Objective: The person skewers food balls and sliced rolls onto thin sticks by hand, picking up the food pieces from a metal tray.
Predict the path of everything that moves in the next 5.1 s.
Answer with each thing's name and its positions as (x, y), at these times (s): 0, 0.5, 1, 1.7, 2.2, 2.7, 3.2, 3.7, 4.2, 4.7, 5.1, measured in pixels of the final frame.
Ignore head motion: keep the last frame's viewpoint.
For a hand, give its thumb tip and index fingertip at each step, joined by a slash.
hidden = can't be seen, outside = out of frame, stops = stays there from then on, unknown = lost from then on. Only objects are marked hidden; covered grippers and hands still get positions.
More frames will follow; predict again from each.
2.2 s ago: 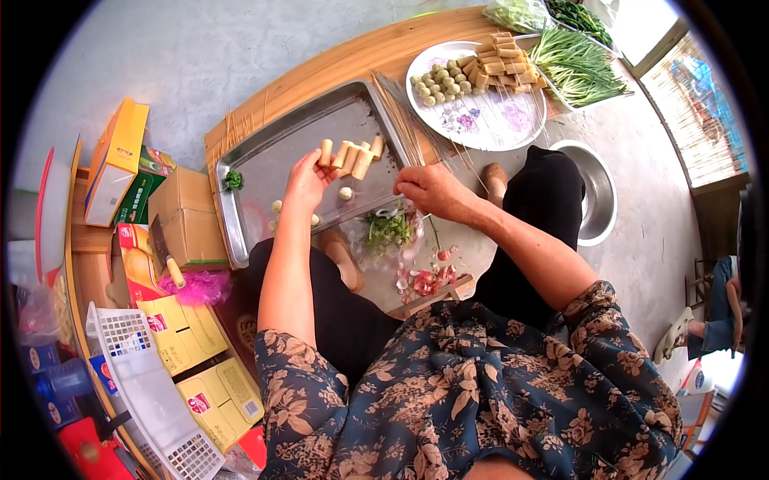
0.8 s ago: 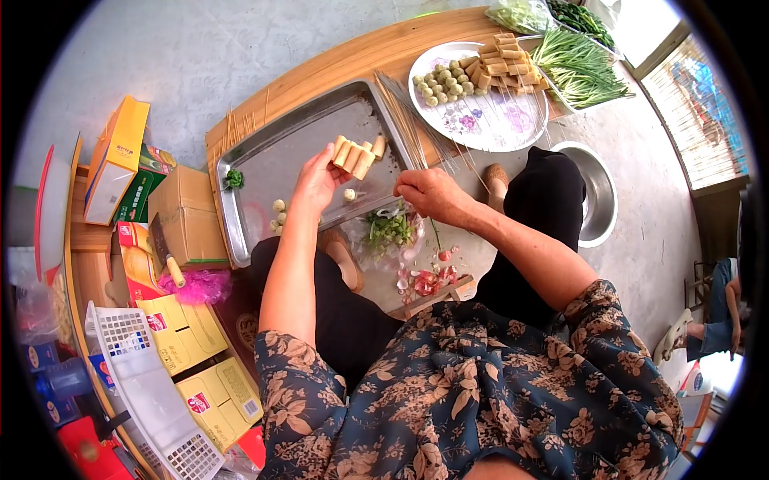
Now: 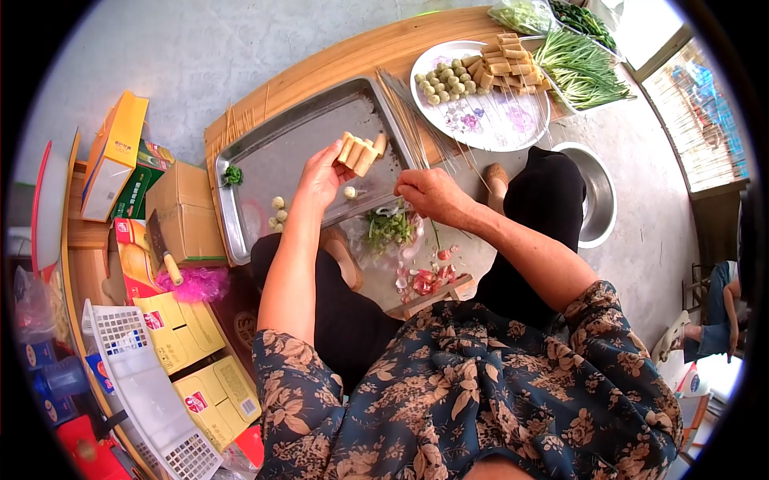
skewer of sliced rolls: (357, 155) (360, 155) (359, 149) (366, 138) (362, 147) (356, 166) (357, 180) (367, 190) (367, 188) (365, 170) (364, 171)
right hand: (403, 190)/(403, 194) (401, 190)/(401, 194) (389, 185)/(393, 189) (385, 167)/(384, 171) (385, 173)/(382, 174) (388, 188)/(384, 189) (379, 201)/(378, 205) (392, 210)/(385, 214) (389, 208)/(385, 212) (390, 192)/(384, 198) (384, 192)/(379, 197)

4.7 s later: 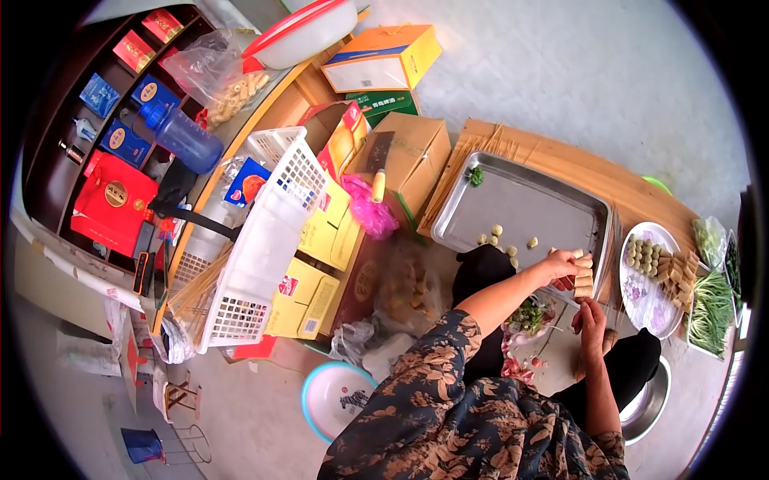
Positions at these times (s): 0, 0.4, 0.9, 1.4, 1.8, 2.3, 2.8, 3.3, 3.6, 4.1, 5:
skewer of sliced rolls: (583, 277) (581, 276) (584, 275) (583, 271) (583, 270) (581, 272) (574, 255) (605, 250) (668, 245) (668, 259) (664, 260)
left hand: (586, 271)/(580, 270) (581, 268)/(576, 263) (581, 280)/(582, 257) (587, 278)/(587, 268) (589, 280)/(587, 265) (588, 276)/(588, 262) (578, 251)/(574, 242) (580, 242)/(578, 242) (583, 250)/(581, 248) (585, 257)/(585, 257) (570, 215)/(570, 217)
right hand: (585, 303)/(577, 303) (582, 300)/(574, 299) (584, 300)/(577, 299) (588, 299)/(581, 299) (585, 298)/(579, 298) (583, 300)/(578, 299) (582, 302)/(578, 298) (614, 299)/(610, 295) (669, 278)/(667, 276) (667, 281)/(665, 282) (610, 316)/(609, 318)

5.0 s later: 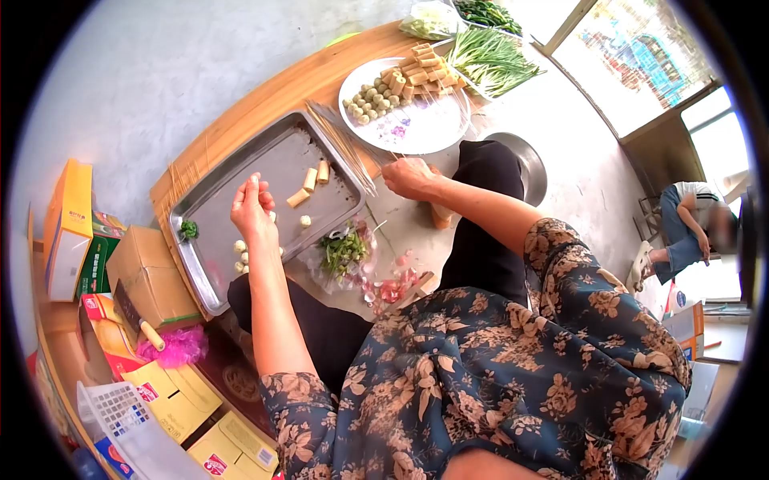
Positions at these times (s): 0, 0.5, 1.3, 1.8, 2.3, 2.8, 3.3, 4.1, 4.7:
thin bamboo stick: hidden hidden hidden (360, 166) (346, 236) (354, 222) (407, 161) (391, 160) (356, 160)
left hand: (252, 177)/(256, 176) (231, 192)/(236, 194) (232, 194)/(242, 196) (239, 190)/(248, 191) (269, 179)/(278, 179) (322, 178)/(331, 182) (201, 211)/(215, 206) (242, 190)/(254, 191) (320, 184)/(312, 164)
right hand: (392, 180)/(395, 182) (378, 191)/(382, 201) (374, 184)/(375, 189) (373, 174)/(376, 178) (373, 256)/(377, 264) (371, 236)/(368, 243) (397, 142)/(391, 148) (385, 152)/(380, 158) (364, 164)/(363, 169)

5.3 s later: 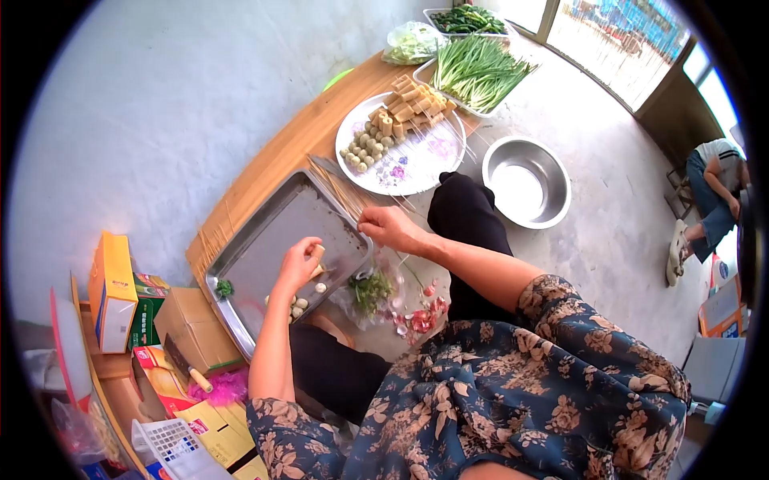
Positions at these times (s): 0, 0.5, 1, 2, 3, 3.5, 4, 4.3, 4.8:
thin bamboo stick: (353, 221) (348, 233) (336, 265) (330, 269) (329, 264) (328, 259) (335, 252) (334, 254) (335, 262)
tan sliced roll: (317, 251) (267, 254) (269, 251) (275, 249) (285, 244) (299, 240) (310, 238) (310, 241) (309, 252)
tan sliced roll: (316, 271) (311, 273) (311, 273) (311, 273) (311, 273) (311, 273) (315, 269) (316, 268) (277, 241)
left hand: (315, 255)/(319, 245) (254, 246)/(266, 239) (256, 246)/(269, 235) (263, 240)/(276, 233) (278, 235)/(278, 227) (289, 233)/(294, 229) (312, 260)/(304, 250) (313, 268)/(312, 263) (270, 240)/(278, 232)
right hand: (363, 227)/(364, 230) (362, 247)/(359, 243) (350, 264)/(342, 263) (350, 271)/(343, 268) (350, 268)/(343, 264) (343, 264)/(339, 261) (347, 257)/(342, 253) (348, 259)/(344, 255) (349, 265)/(344, 262)

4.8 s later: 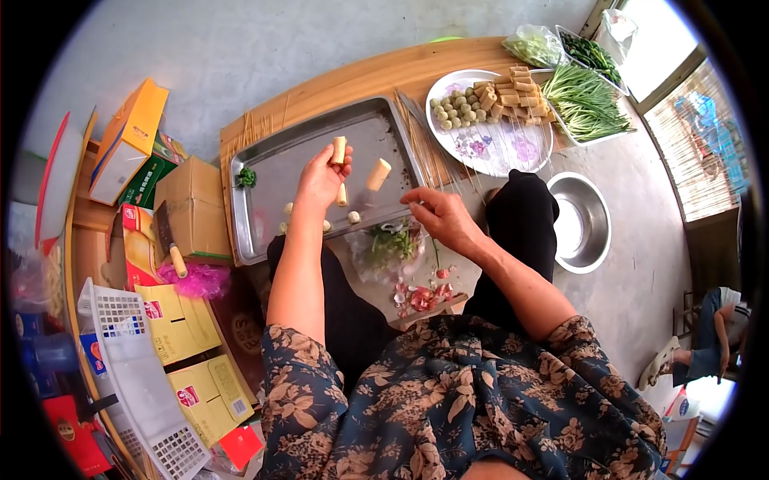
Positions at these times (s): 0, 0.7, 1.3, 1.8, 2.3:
tan sliced roll: (339, 150) (341, 149) (352, 150) (372, 158) (384, 161)
left hand: (331, 145)/(343, 143) (332, 144)/(344, 143) (345, 144)/(353, 140) (366, 149)/(371, 146) (357, 153)/(357, 153)

